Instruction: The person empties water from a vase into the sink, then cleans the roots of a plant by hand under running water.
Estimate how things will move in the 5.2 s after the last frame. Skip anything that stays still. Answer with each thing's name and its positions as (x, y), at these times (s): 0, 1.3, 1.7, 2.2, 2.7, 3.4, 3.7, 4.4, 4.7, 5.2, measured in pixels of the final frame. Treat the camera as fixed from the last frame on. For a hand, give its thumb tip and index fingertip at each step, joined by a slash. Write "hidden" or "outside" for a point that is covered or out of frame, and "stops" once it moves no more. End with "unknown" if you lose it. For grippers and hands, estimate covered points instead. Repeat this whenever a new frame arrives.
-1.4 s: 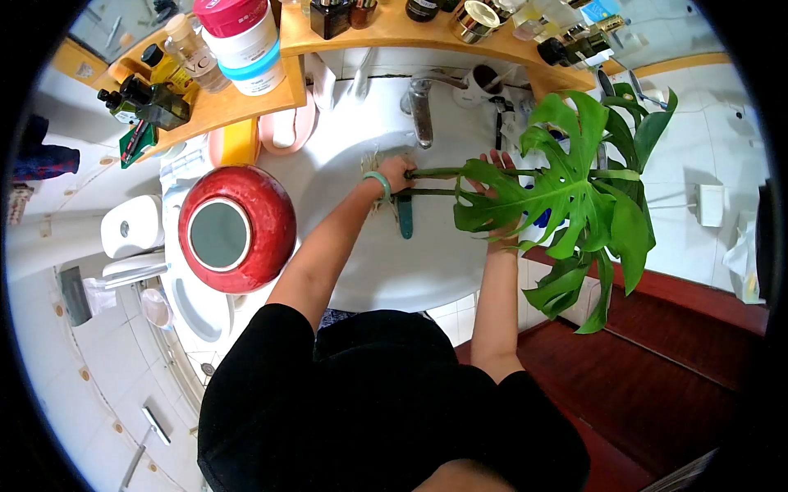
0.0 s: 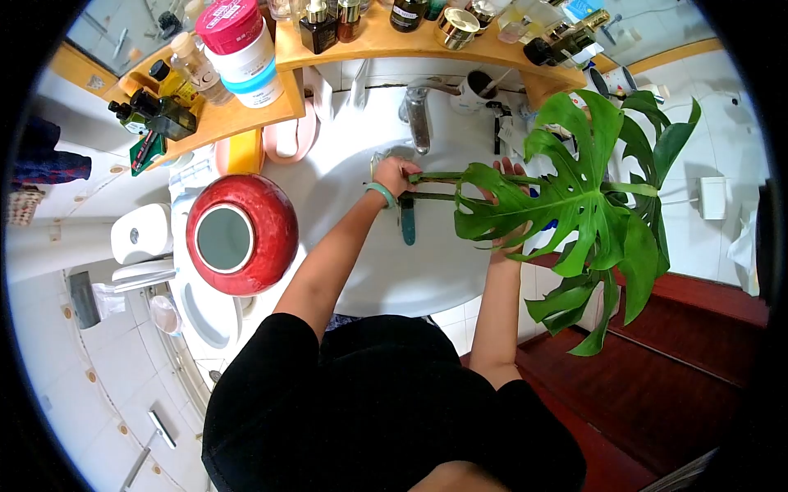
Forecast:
monstera plant with roots: (548, 197) (553, 206) (555, 208) (557, 215) (556, 223) (555, 204) (550, 201) (547, 195) (540, 191) (535, 187)
left hand: (414, 190)/(417, 172) (414, 180)/(417, 164) (409, 177)/(420, 174) (408, 173)/(418, 176) (418, 190)/(422, 188) (424, 179)/(424, 180) (443, 191)/(437, 184) (434, 191)/(431, 189) stops
right hand: (526, 188)/(516, 166) (529, 195)/(524, 174) (537, 198)/(525, 176) (501, 224)/(514, 190) (508, 222)/(513, 203) (495, 214)/(509, 169) (489, 206)/(508, 156) (498, 183)/(509, 163) (487, 188)/(498, 165) (482, 193)/(493, 169)

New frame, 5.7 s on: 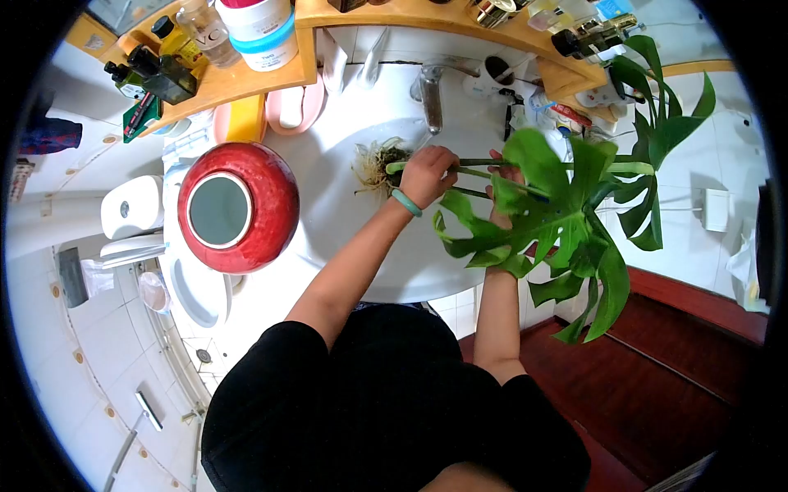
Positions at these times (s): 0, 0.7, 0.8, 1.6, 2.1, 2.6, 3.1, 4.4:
monstera plant with roots: (545, 187) (545, 194) (545, 196) (550, 194) (554, 193) (563, 200) (573, 203) (578, 217)
left hand: (451, 176)/(455, 161) (449, 177)/(453, 169) (449, 178)/(454, 169) (424, 158)/(431, 144) (417, 148)/(426, 141) (418, 154)/(425, 152) (434, 142)/(432, 142) (391, 148)/(391, 153)
right hand: (495, 180)/(505, 157) (490, 182)/(499, 158) (493, 182)/(503, 158) (488, 178)/(499, 163) (513, 172)/(518, 163) (525, 180)/(533, 167) (532, 184)/(542, 168) (545, 202)/(553, 179)

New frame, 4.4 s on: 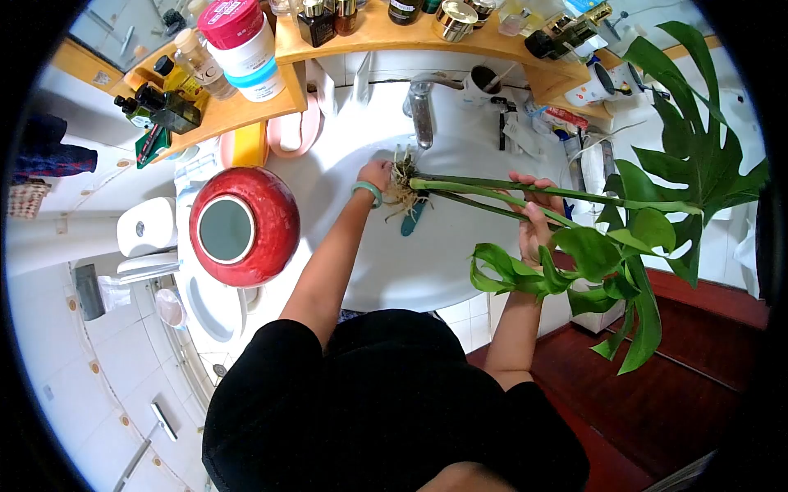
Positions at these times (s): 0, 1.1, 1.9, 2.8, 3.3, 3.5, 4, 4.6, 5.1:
monstera plant with roots: (573, 219) (586, 222) (586, 223) (606, 250) (599, 251) (599, 251) (600, 251) (602, 246) (575, 230)
teal cleaning brush: (414, 213) (414, 213) (414, 213) (414, 175) (410, 176) (404, 176) (388, 201) (426, 222) (360, 213)
left hand: (389, 164)/(389, 169) (389, 161)/(411, 167) (386, 170)/(404, 174) (396, 183)/(399, 172) (386, 182)/(391, 169) (393, 180)/(397, 180) (371, 207)/(372, 205) (405, 239)/(425, 220) (351, 240)/(353, 211)
right hand: (530, 206)/(537, 182) (572, 216)/(578, 195) (570, 216)/(578, 197) (596, 239)/(605, 221) (592, 240)/(601, 225) (592, 240)/(601, 225) (592, 238)/(600, 223) (601, 226)/(605, 212) (555, 198)/(562, 194)

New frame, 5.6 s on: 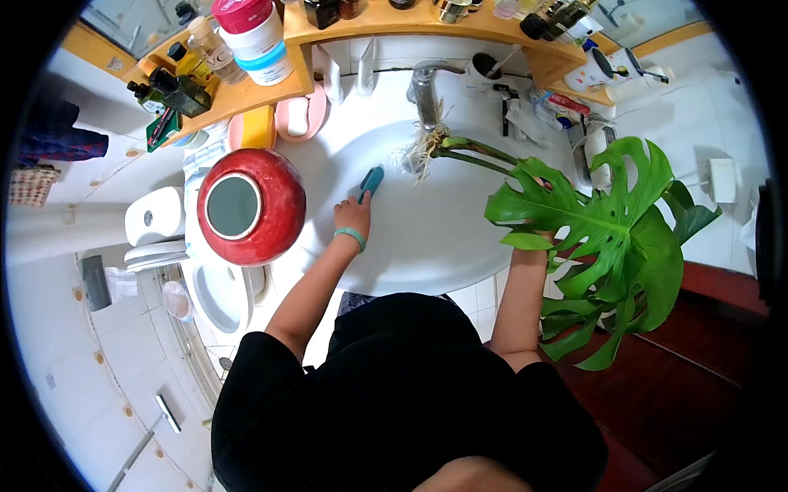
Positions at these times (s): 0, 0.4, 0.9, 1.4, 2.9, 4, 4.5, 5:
monstera plant with roots: (579, 203) (569, 203) (567, 196) (584, 226) (587, 224) (577, 229) stops
left hand: (359, 209)/(366, 190) (362, 209)/(365, 197) (434, 181)/(443, 200) (459, 157)/(457, 159) (464, 160)/(463, 163) (414, 146)/(412, 141) (421, 150)/(414, 144) (418, 145)/(418, 140)
right hand: (562, 184)/(556, 176) (554, 180)/(550, 171) (533, 185)/(537, 164) (545, 217)/(562, 188) (558, 197)/(558, 194) (553, 203)/(552, 202) (547, 199)/(549, 201) (551, 203)/(556, 206)

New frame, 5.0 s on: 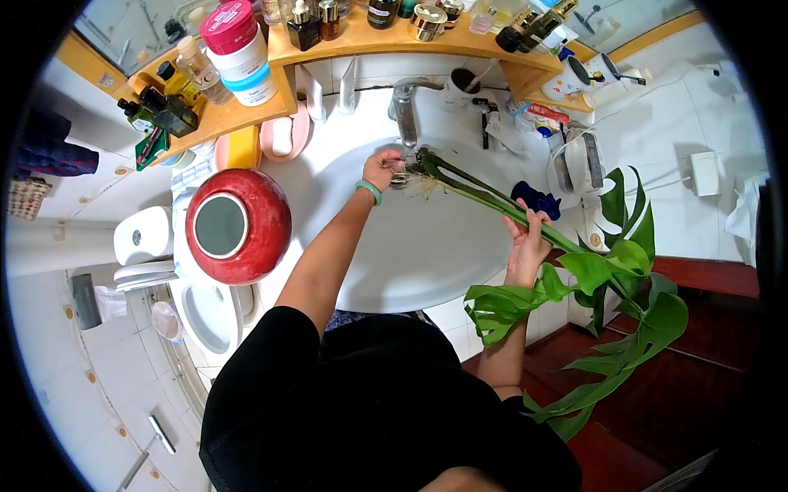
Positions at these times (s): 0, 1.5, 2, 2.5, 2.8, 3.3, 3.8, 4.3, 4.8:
left hand: (400, 162)/(400, 157) (396, 169)/(392, 154) (405, 172)/(397, 169) (395, 169)/(388, 167) (391, 167)/(387, 164) (386, 169)/(391, 166) (397, 177)/(398, 170) (382, 165)/(386, 168) (371, 165)/(375, 163)
right hand: (531, 212)/(537, 214) (523, 202)/(531, 203) (518, 202)/(525, 202) (521, 205)/(527, 206) (525, 206)/(530, 207) (529, 208)/(534, 208) (534, 208)/(539, 206) (542, 211)/(543, 212) (547, 209)/(551, 209)

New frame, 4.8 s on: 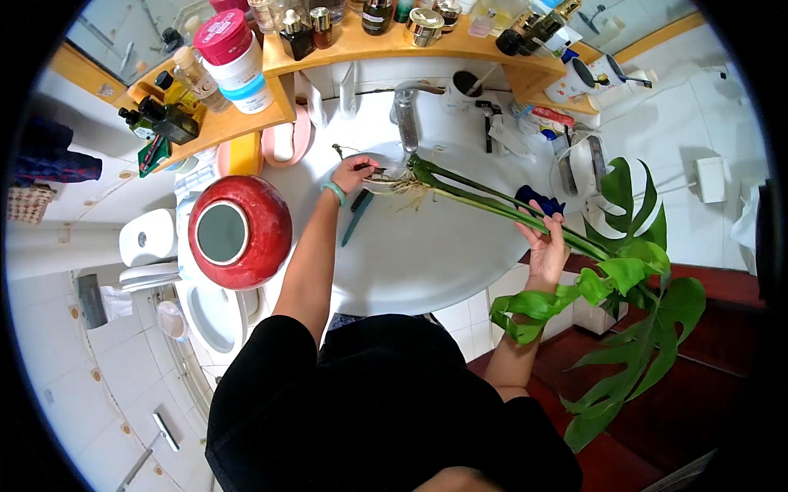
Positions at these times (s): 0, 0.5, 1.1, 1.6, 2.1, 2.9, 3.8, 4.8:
monstera plant with roots: (571, 239) (573, 238) (556, 228) (559, 230) (557, 227) (565, 231) (563, 233) (570, 235)
dark clump of dead roots: (373, 170) (343, 145) (339, 151) stops
left hand: (373, 169)/(377, 167) (340, 154)/(339, 138) (390, 180)/(389, 171) (402, 178)/(398, 173) (386, 181)/(385, 177) (336, 151)/(336, 145) (396, 180)/(394, 176) (354, 155)/(349, 151)
right hand: (548, 217)/(552, 217) (548, 214)/(553, 215) (524, 204)/(532, 204) (529, 206)/(535, 208) (531, 207)/(535, 207) (542, 210)/(546, 209) (537, 211)/(540, 213) (544, 211)/(548, 212)

